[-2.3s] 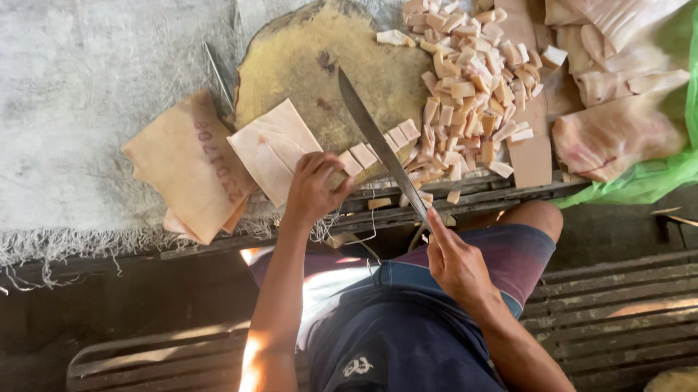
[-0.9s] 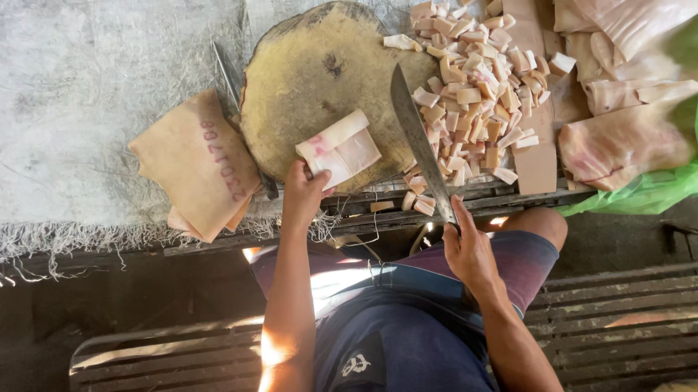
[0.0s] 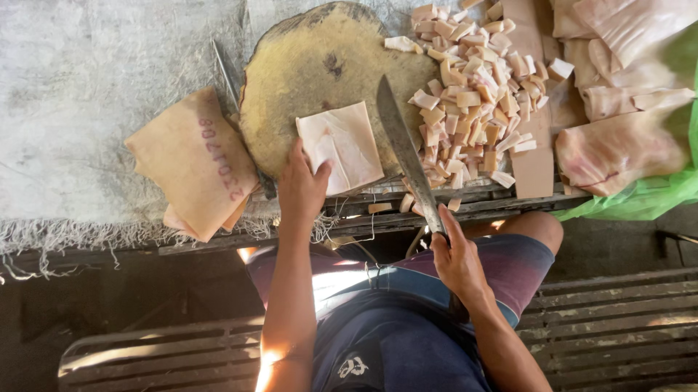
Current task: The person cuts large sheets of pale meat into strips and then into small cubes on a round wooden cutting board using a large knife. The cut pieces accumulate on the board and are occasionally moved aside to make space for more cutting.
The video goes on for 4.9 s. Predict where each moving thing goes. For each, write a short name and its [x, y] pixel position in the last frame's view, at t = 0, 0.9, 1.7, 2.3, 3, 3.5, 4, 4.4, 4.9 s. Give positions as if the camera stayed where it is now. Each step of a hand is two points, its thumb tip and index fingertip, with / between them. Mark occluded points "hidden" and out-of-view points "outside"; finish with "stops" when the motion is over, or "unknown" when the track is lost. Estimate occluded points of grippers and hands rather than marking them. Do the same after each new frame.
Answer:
large knife: [412, 169] [506, 170] [484, 168] [478, 169] [464, 171] [451, 170] [434, 166] [430, 156] [467, 138]
small piece of pale meat: hidden hidden [409, 118] [407, 122] [404, 126] [404, 126] [400, 138] stops
small piece of pale meat: hidden hidden [427, 103] [427, 103] [399, 105] [402, 112] [414, 111] [425, 110] [425, 110]
left hand: [332, 164]/[307, 143] [442, 124]/[450, 104] [402, 119]/[407, 110] [420, 105]/[422, 87] [394, 105]/[386, 96] [392, 113]/[392, 106] [400, 133]/[402, 128] [392, 152]/[393, 141] [395, 155]/[392, 136]
right hand: [438, 240]/[446, 208] [491, 232]/[513, 201] [476, 231]/[497, 200] [472, 234]/[490, 202] [467, 235]/[483, 202] [458, 237]/[471, 204] [451, 233]/[459, 198] [448, 231]/[457, 194] [467, 227]/[487, 200]

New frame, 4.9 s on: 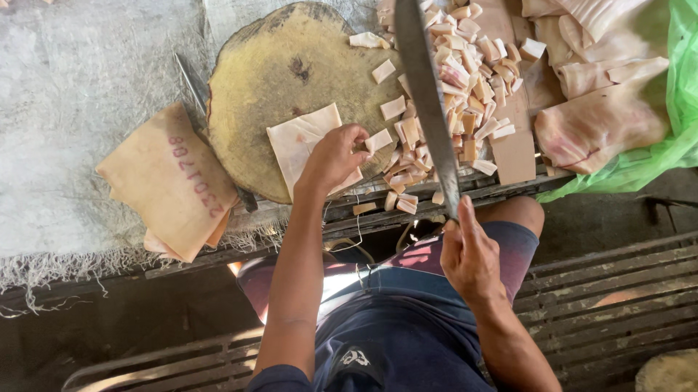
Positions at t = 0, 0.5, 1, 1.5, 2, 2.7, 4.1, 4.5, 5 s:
large knife: [436, 133] [437, 152] [397, 185] [414, 152] [396, 157] [417, 149] [376, 163] [361, 153] [477, 116]
square sheet of pale meat: [305, 148] [305, 148] [305, 148] [305, 148] [305, 148] [318, 158] stops
small piece of pale meat: [393, 108] [393, 108] [324, 83] [378, 133] [369, 137] hidden hidden hidden hidden
left hand: [370, 156]/[365, 138] [375, 123]/[370, 106] [317, 89]/[316, 83] [373, 140]/[373, 128] [360, 141]/[356, 130] [311, 173]/[285, 168] [290, 141]/[290, 133] [302, 155]/[268, 140] [312, 181]/[273, 157]
right hand: [448, 222]/[463, 194] [453, 227]/[464, 193] [435, 254]/[436, 216] [442, 226]/[445, 188] [431, 221]/[435, 185] [442, 218]/[447, 183] [420, 232]/[416, 196] [403, 219]/[397, 184] [452, 218]/[477, 200]

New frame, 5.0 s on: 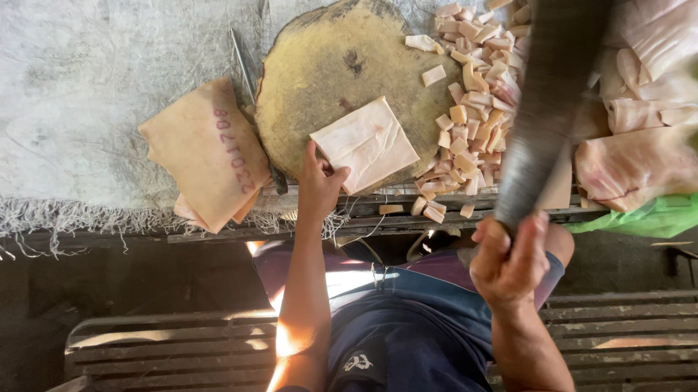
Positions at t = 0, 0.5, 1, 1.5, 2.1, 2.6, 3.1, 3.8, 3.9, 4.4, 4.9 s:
large knife: [539, 131] [405, 162] [389, 157] [454, 136] [394, 150] [395, 155] [381, 158] [384, 158] [383, 170] [400, 167] [405, 168]
square sheet of pale meat: [364, 145] [352, 165] [365, 147] [366, 146] [369, 151] [348, 153] [368, 149] hidden hidden hidden hidden
narrow strip of pale meat: hidden hidden hidden hidden hidden hidden hidden [363, 159] [363, 159] [357, 153] [352, 171]
left hand: [346, 170]/[311, 140] [343, 175]/[320, 150] [360, 162]/[335, 139] [359, 165]/[334, 142] [366, 169]/[350, 148] [341, 153]/[335, 133] [367, 162]/[339, 139] [338, 156]/[313, 132] [353, 147]/[323, 118] [343, 139]/[334, 120] [332, 183]/[328, 165]
right hand: [490, 228]/[525, 213] [440, 225]/[440, 187] [423, 227]/[422, 193] [464, 229]/[480, 204] [422, 219]/[423, 180] [425, 225]/[429, 189] [418, 224]/[416, 189] [417, 227]/[418, 190] [415, 229]/[416, 189] [428, 228]/[429, 191] [429, 234]/[433, 199]

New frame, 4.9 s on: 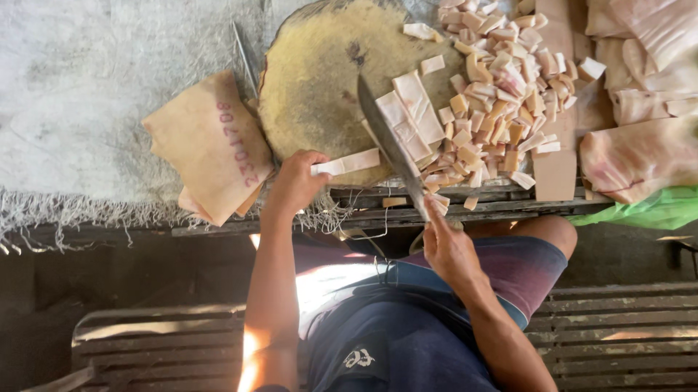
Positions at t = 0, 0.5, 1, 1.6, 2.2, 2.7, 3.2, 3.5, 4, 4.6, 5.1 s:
large knife: [401, 161] [401, 140] [407, 140] [406, 140] [396, 142] [452, 148] [478, 163] [430, 176] [401, 162] [414, 131] [410, 143]
strip of pale meat: [377, 137] [377, 137] [377, 137] [377, 137] [377, 137] [377, 137] [397, 143] [346, 88] [353, 127] [359, 152] [354, 156]
left hand: [328, 177]/[324, 159] [331, 193]/[324, 174] [333, 185]/[330, 171] [339, 180]/[329, 160] [341, 180]/[327, 159] [363, 135]/[364, 111] [380, 116]/[376, 94] [346, 88]/[346, 76] [330, 130]/[331, 117] [341, 177]/[334, 151] [339, 178]/[331, 153]
right hand: [426, 228]/[429, 192] [425, 238]/[433, 204] [435, 236]/[446, 206] [435, 238]/[446, 211] [421, 245]/[435, 218] [461, 233]/[479, 199] [475, 232]/[495, 198] [450, 248]/[458, 215] [434, 234]/[434, 199] [445, 222]/[452, 192] [446, 226]/[449, 188]

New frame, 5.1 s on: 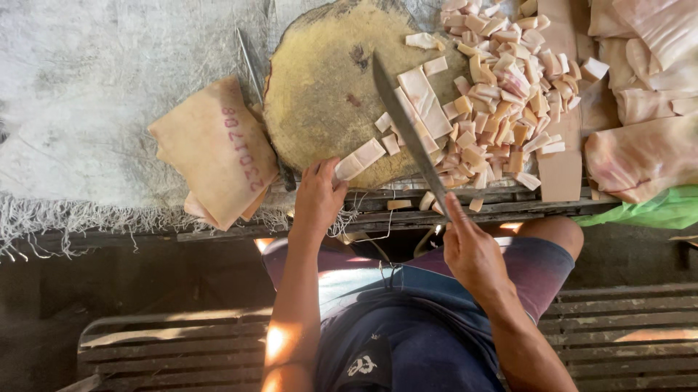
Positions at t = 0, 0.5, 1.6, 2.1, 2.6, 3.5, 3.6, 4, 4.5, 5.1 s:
large knife: [416, 147] [393, 158] [372, 173] [365, 181] [489, 165] [496, 165] [491, 164] [408, 178] [446, 156] [398, 157]
strip of pale meat: [418, 122] [418, 122] [418, 122] [418, 122] [418, 122] [447, 103] [467, 88] [400, 113] [402, 157] [371, 166]
left hand: [344, 182]/[337, 157] [346, 182]/[337, 156] [348, 181]/[339, 159] [349, 188]/[329, 158] [386, 175]/[372, 135] [419, 89]/[414, 86] [420, 88]/[425, 67] [348, 96]/[344, 84] [362, 156]/[360, 153] [347, 197]/[334, 170]
right hand: [451, 231]/[454, 192] [427, 238]/[427, 201] [417, 243]/[413, 204] [411, 253]/[409, 214] [486, 236]/[507, 200] [489, 234]/[512, 198] [484, 236]/[507, 201] [442, 239]/[443, 203] [463, 227]/[472, 193] [438, 234]/[437, 200]

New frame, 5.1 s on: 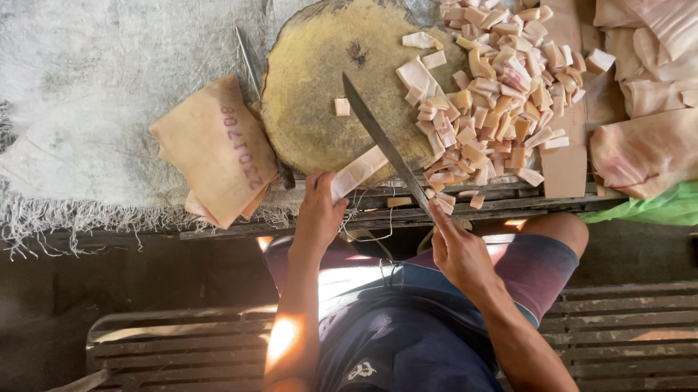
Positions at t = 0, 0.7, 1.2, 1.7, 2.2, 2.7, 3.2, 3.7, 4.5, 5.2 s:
large knife: [395, 159] [423, 135] [401, 149] [386, 165] [373, 171] [372, 177] [474, 147] [501, 164] [406, 159] [421, 139]
wide strip of pale meat: [423, 86] [423, 86] [423, 86] [423, 86] [423, 86] [423, 86] [423, 86] [434, 93] [367, 81] [372, 160]
left hand: [345, 200]/[331, 173] [348, 191]/[339, 172] [351, 190]/[342, 168] [353, 186]/[344, 166] [355, 191]/[341, 169] [362, 193]/[342, 171] [387, 103]/[391, 90] [424, 82]/[415, 84] [358, 74]/[363, 57] [355, 189]/[342, 162]
right hand: [437, 236]/[435, 202] [459, 237]/[467, 205] [444, 235]/[444, 201] [428, 244]/[425, 206] [420, 249]/[415, 213] [419, 250]/[418, 220] [477, 229]/[494, 192] [495, 233]/[517, 199] [438, 217]/[435, 178] [456, 231]/[461, 197]

